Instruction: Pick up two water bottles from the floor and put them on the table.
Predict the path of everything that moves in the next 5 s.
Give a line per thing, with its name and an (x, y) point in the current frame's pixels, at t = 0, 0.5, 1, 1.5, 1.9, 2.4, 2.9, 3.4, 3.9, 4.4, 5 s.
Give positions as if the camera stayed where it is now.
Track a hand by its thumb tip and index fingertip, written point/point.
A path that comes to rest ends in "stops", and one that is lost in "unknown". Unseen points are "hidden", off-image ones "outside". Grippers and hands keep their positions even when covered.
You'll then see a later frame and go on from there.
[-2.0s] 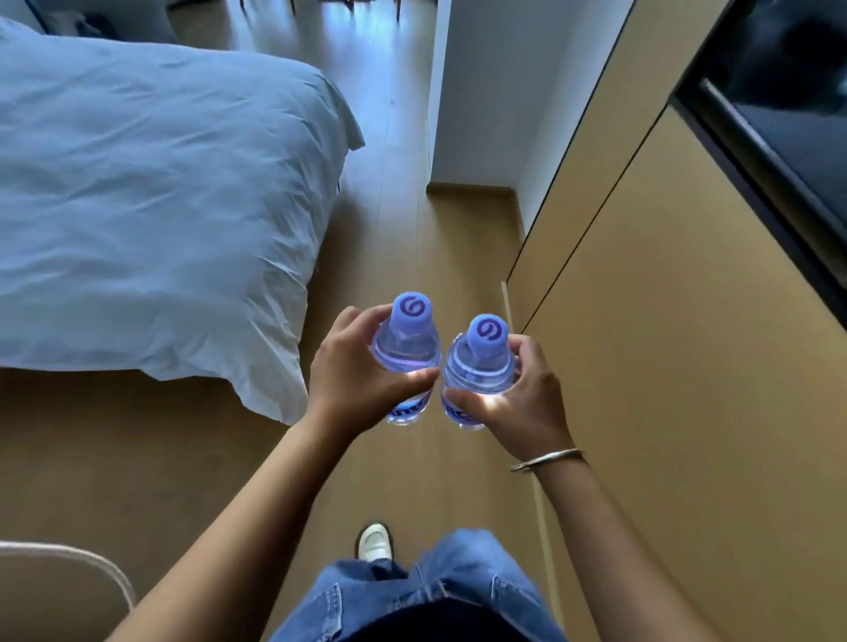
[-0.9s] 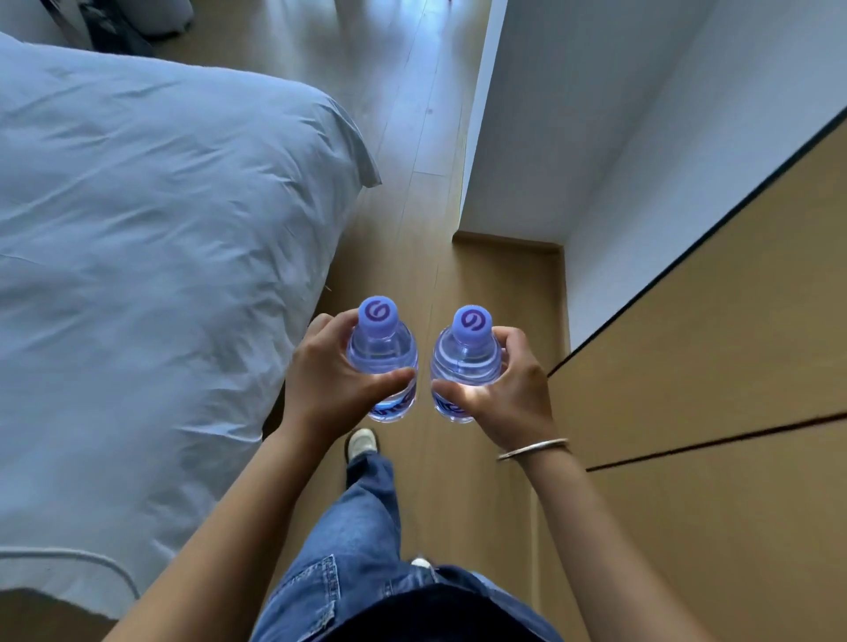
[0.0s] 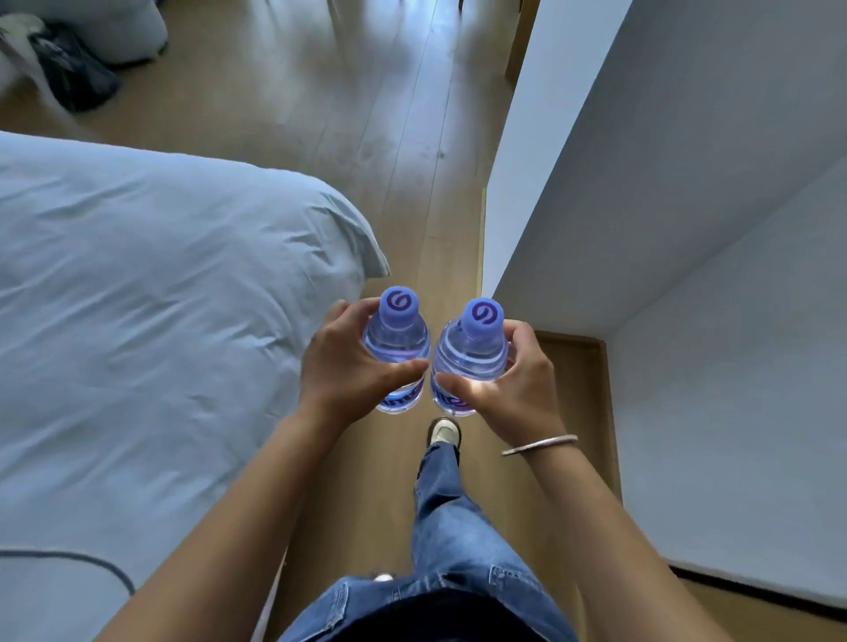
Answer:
clear water bottle with blue cap: (397, 351) (431, 132) (413, 22) outside outside outside outside outside outside outside outside
clear water bottle with blue cap: (470, 357) (486, 154) (457, 46) outside outside outside outside outside outside outside outside
left hand: (425, 361)/(395, 307) (456, 131)/(427, 102) (427, 25)/outside outside outside outside outside outside outside outside outside
right hand: (436, 376)/(481, 333) (462, 152)/(496, 122) (436, 31)/(462, 12) outside outside outside outside outside outside outside outside

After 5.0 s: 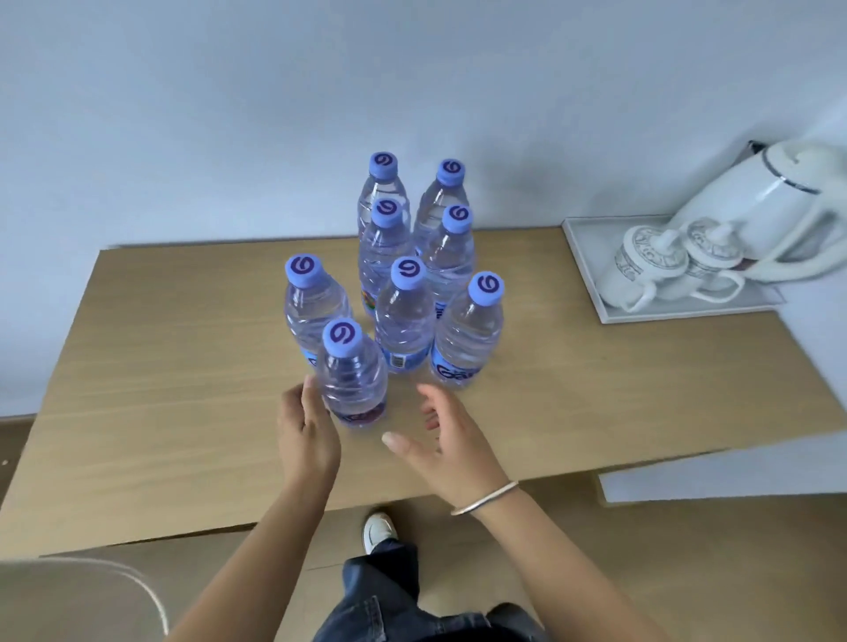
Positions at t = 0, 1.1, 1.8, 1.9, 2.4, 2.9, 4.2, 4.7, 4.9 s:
left hand: (306, 376)/(320, 387) outside outside outside outside outside outside outside outside
right hand: (383, 432)/(414, 379) outside outside outside outside outside outside outside outside

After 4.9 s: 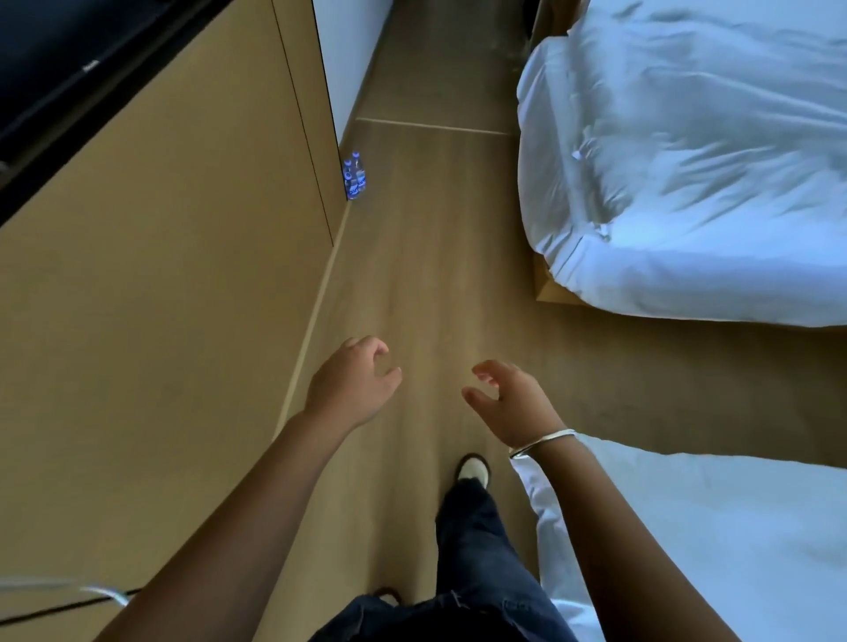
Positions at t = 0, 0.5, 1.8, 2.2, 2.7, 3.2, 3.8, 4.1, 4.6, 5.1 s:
clear water bottle with blue cap: (351, 184) (351, 184) (351, 184) (351, 184) (351, 184) (351, 184) (351, 184) (348, 183) (354, 176) (373, 122)
clear water bottle with blue cap: (359, 175) (359, 175) (359, 175) (359, 175) (359, 175) (359, 175) (359, 175) (357, 174) (364, 168) (372, 107)
clear water bottle with blue cap: hidden hidden (342, 183) (342, 183) (342, 183) (342, 183) (342, 183) (342, 183) (346, 172) (358, 102)
left hand: (396, 365)/(385, 349) (469, 182)/(457, 177) (420, 32)/(416, 36) (409, 32)/(400, 37) (381, 26)/(375, 34) (375, 89)/(372, 99) (358, 167)/(346, 177) (355, 171)/(341, 181) (357, 165)/(346, 171) (375, 109)/(365, 115)
right hand: (464, 384)/(471, 367) (509, 200)/(511, 194) (450, 30)/(449, 32) (433, 19)/(430, 24) (397, 13)/(394, 18) (386, 72)/(384, 78) (369, 157)/(363, 157) (362, 169)/(353, 167) (364, 163)/(358, 161) (375, 98)/(364, 95)

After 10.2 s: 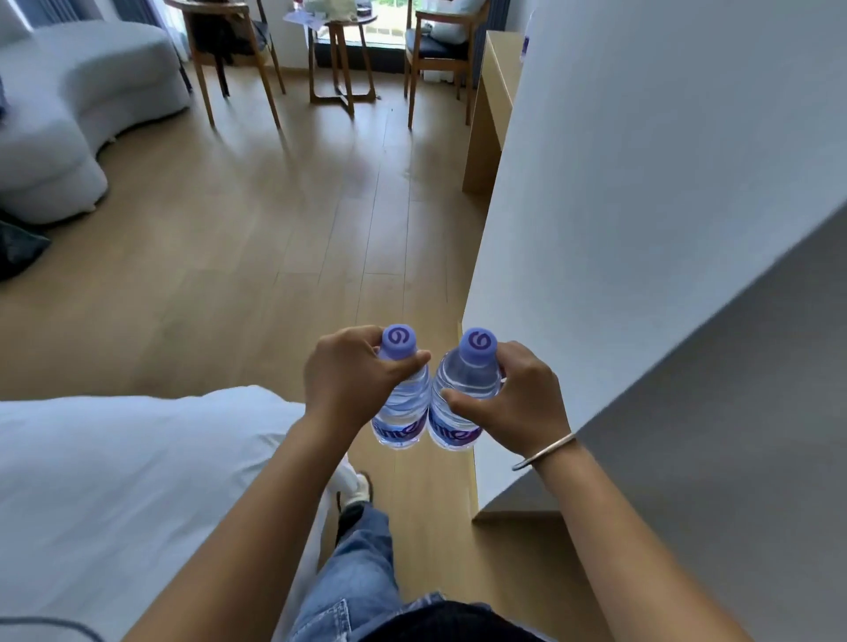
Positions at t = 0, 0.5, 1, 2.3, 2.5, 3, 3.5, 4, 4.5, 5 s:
clear water bottle with blue cap: (400, 389) (372, 203) (399, 130) (477, 48) (505, 37) (534, 42) (537, 48) (535, 50) (535, 50) hidden
clear water bottle with blue cap: (464, 389) (413, 205) (432, 121) (498, 44) (521, 38) (540, 42) (536, 39) (538, 38) (538, 38) hidden
left hand: (430, 347)/(405, 347) (389, 162)/(373, 171) (415, 96)/(389, 103) (493, 18)/(477, 16) (520, 10)/(505, 5) (551, 16)/(539, 7) (537, 30)/(530, 31) (520, 39)/(520, 43) (490, 55)/(499, 64) (425, 95)/(436, 108)
right hand: (441, 387)/(469, 361) (399, 196)/(423, 188) (420, 115)/(439, 113) (493, 37)/(504, 38) (515, 31)/(528, 32) (535, 33)/(550, 40) (530, 31)/(546, 38) (517, 43)/(527, 51) (478, 67)/(480, 77) (407, 108)/(405, 116)

